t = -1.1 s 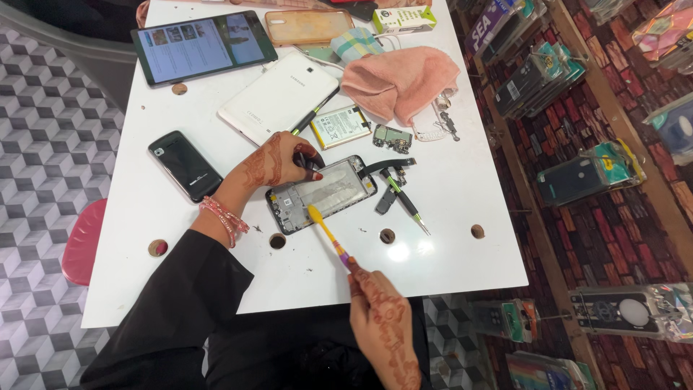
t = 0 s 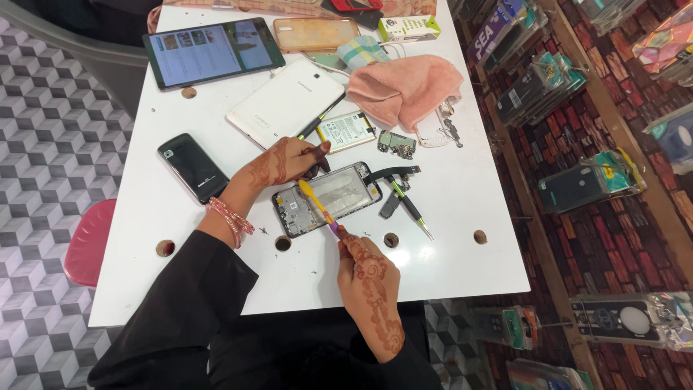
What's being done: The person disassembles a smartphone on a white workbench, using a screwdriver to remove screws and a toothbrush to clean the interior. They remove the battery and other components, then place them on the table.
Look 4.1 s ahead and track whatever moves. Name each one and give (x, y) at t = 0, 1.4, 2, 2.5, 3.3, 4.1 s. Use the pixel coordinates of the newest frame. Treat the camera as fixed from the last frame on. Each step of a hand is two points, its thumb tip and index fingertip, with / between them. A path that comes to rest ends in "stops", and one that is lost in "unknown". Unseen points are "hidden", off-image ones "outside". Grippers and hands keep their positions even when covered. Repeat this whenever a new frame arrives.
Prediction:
yellow and purple toothbrush: (334, 225) (378, 231) (399, 230) (376, 205) (468, 214) (455, 194)
left hand: (330, 149)/(322, 169) (323, 181)/(319, 165) (328, 191)/(325, 165) (325, 193)/(326, 164) (328, 186)/(331, 166) (325, 179)/(326, 163)
right hand: (347, 247)/(342, 232) (384, 247)/(383, 236) (406, 252)/(410, 237) (385, 222)/(383, 209) (469, 227)/(475, 215) (370, 151)/(361, 143)

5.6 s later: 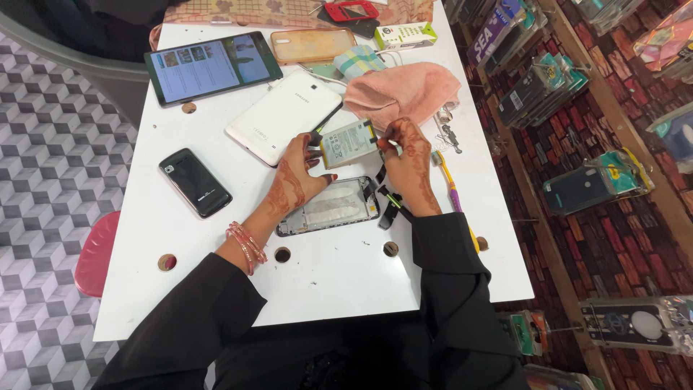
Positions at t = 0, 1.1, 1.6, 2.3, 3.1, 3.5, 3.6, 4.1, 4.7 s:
yellow-edged phone battery: (349, 143) (332, 152) (336, 159) (342, 169) (339, 165) (327, 164) (330, 164) (347, 162) (362, 175)
left hand: (337, 176)/(317, 136) (338, 178)/(321, 126) (339, 190)/(332, 137) (332, 199)/(349, 156) (329, 189)/(348, 146) (320, 169)/(338, 152) (323, 166)/(338, 154) (326, 141)/(326, 136) (322, 151)/(320, 150)
right hand: (389, 146)/(388, 134) (352, 154)/(357, 148) (357, 165)/(360, 159) (353, 174)/(356, 166) (341, 182)/(362, 149) (327, 192)/(358, 130) (335, 176)/(364, 125) (359, 155)/(382, 132) (381, 147)/(393, 131)

